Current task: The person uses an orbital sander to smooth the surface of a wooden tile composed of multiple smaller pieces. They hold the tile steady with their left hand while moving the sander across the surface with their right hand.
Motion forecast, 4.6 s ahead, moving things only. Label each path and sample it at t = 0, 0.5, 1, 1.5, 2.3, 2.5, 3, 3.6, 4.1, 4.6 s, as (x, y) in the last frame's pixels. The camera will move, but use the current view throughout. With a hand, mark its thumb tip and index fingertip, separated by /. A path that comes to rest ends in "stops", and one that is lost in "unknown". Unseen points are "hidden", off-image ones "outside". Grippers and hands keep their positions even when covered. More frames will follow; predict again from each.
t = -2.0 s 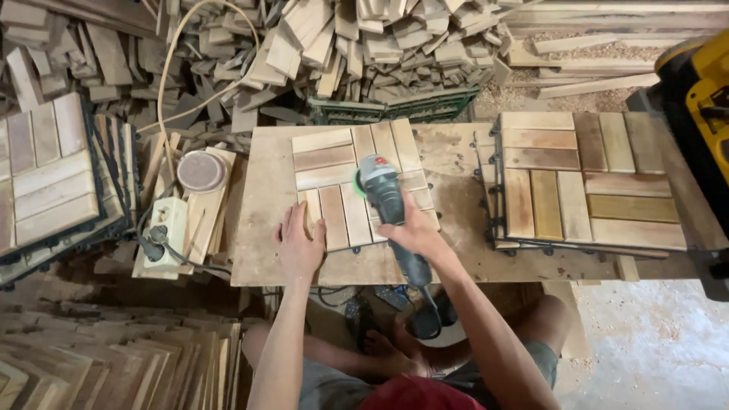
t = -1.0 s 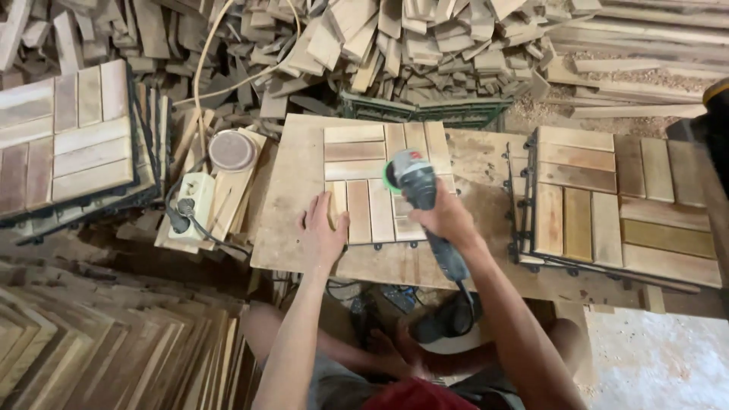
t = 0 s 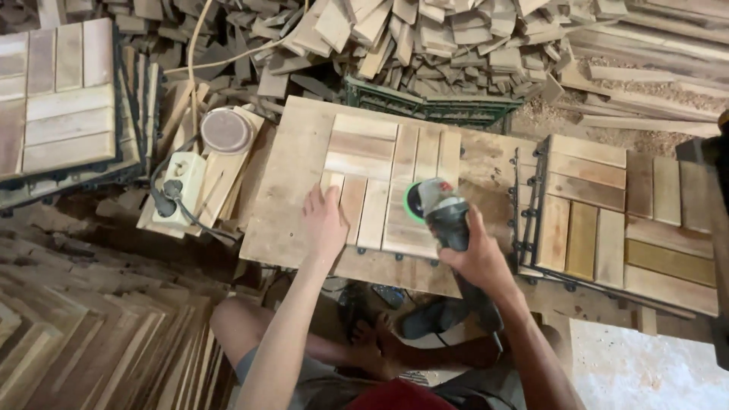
grey electric sander with green pad: (456, 237) (479, 248) (465, 259) (483, 275) (474, 271) (457, 275) (472, 261) (493, 260) (460, 262) (448, 258)
square slatted wooden deck tile: (390, 182) (375, 196) (379, 200) (385, 203) (387, 196) (388, 195) (391, 181) stops
left hand: (338, 206)/(336, 189) (322, 197)/(320, 170) (343, 171)/(332, 153) (372, 150)/(368, 145) (399, 278)/(381, 222) (397, 276)/(377, 219) (401, 260)/(384, 208) (369, 215)/(351, 186) (359, 207)/(342, 182) (355, 204)/(335, 179)
right hand: (425, 254)/(461, 201) (463, 267)/(494, 218) (449, 282)/(478, 229) (468, 296)/(502, 246) (459, 290)/(489, 240) (443, 296)/(471, 241) (446, 280)/(485, 230) (468, 271)/(513, 230) (440, 284)/(476, 235) (428, 278)/(465, 232)

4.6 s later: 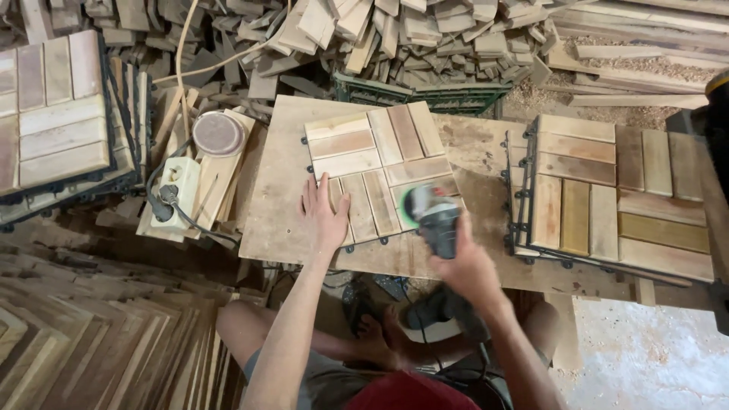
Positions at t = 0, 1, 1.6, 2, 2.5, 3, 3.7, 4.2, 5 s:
grey electric sander with green pad: (443, 241) (432, 237) (440, 228) (449, 221) (448, 217) (443, 213) (419, 205) (467, 198) (467, 195)
right hand: (424, 262)/(458, 215) (414, 255)/(443, 202) (411, 242)/(449, 191) (423, 238)/(459, 192) (418, 228)/(458, 183) (417, 231)/(449, 184) (399, 221)/(431, 173) (450, 205)/(484, 170) (446, 202)/(482, 167)

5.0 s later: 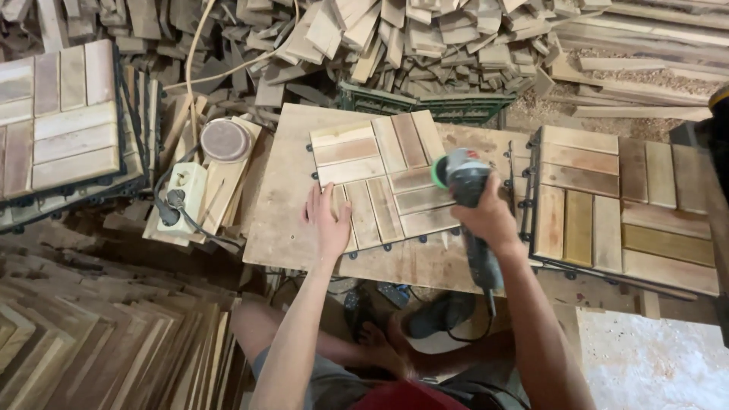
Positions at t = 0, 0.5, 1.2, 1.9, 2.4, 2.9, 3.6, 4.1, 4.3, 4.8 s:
grey electric sander with green pad: (470, 205) (425, 210) (440, 209) (466, 206) (439, 209) (439, 209) (477, 202) (415, 211) (449, 206) (426, 214)
right hand: (449, 212)/(486, 177) (403, 223)/(436, 181) (416, 215)/(449, 177) (443, 216)/(481, 182) (414, 223)/(444, 183) (420, 222)/(450, 183) (455, 207)/(495, 177) (396, 226)/(425, 181) (429, 214)/(461, 177) (405, 231)/(431, 189)

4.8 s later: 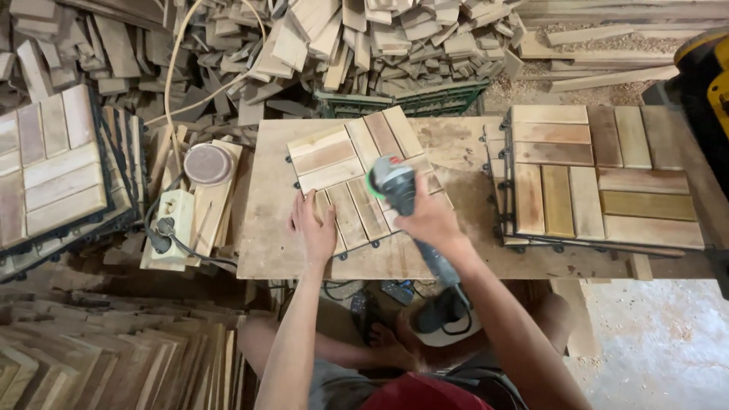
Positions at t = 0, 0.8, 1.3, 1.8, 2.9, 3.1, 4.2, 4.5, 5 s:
grey electric sander with green pad: (407, 208) (443, 188) (396, 204) (425, 194) (400, 199) (415, 196) (400, 200) (437, 187) (454, 207)
right hand: (388, 228)/(409, 183) (428, 197)/(461, 159) (385, 219)/(407, 173) (409, 204)/(434, 162) (388, 216)/(412, 173) (396, 207)/(419, 167) (387, 217)/(412, 174) (423, 196)/(450, 159) (435, 217)/(471, 180)

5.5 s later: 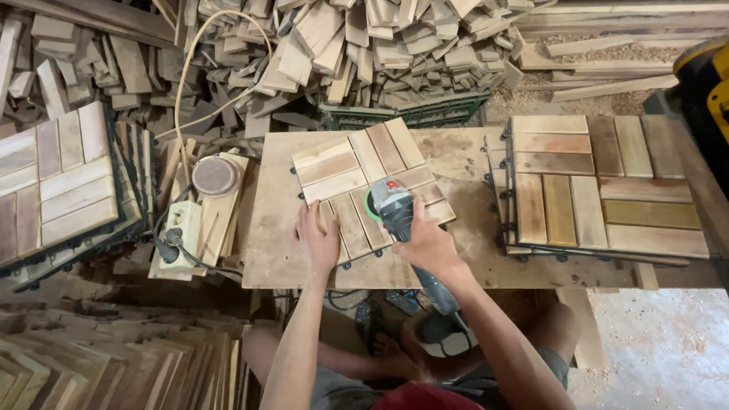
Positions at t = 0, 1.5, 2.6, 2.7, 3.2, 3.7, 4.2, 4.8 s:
grey electric sander with green pad: (406, 231) (448, 216) (446, 223) (446, 224) (449, 225) (455, 224) (463, 228) (456, 227)
right hand: (391, 249)/(416, 202) (433, 229)/(465, 189) (428, 237)/(464, 195) (428, 240)/(463, 196) (437, 239)/(468, 195) (442, 237)/(475, 195) (452, 242)/(484, 200) (445, 241)/(475, 198)

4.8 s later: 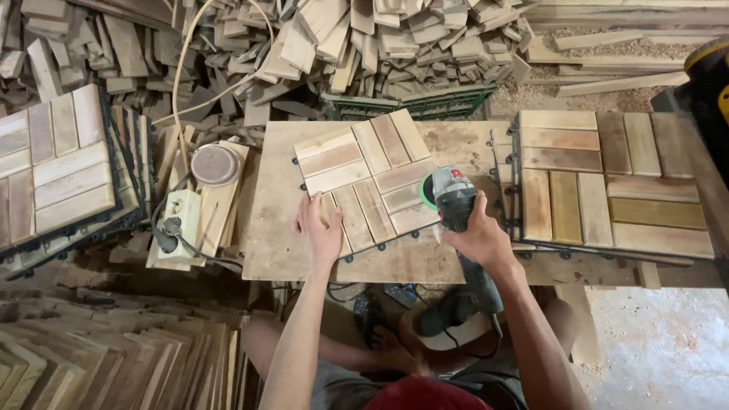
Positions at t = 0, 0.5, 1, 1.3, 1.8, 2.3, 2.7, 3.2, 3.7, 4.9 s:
grey electric sander with green pad: (461, 221) (457, 225) (464, 223) (462, 222) (466, 221) (457, 224) (467, 223) (449, 233) (475, 223) (473, 226)
right hand: (451, 236)/(482, 192) (447, 239)/(477, 195) (450, 236)/(487, 194) (448, 237)/(483, 193) (450, 234)/(489, 194) (445, 236)/(479, 195) (454, 234)/(490, 195) (432, 248)/(461, 206) (458, 234)/(491, 197) (449, 240)/(477, 203)

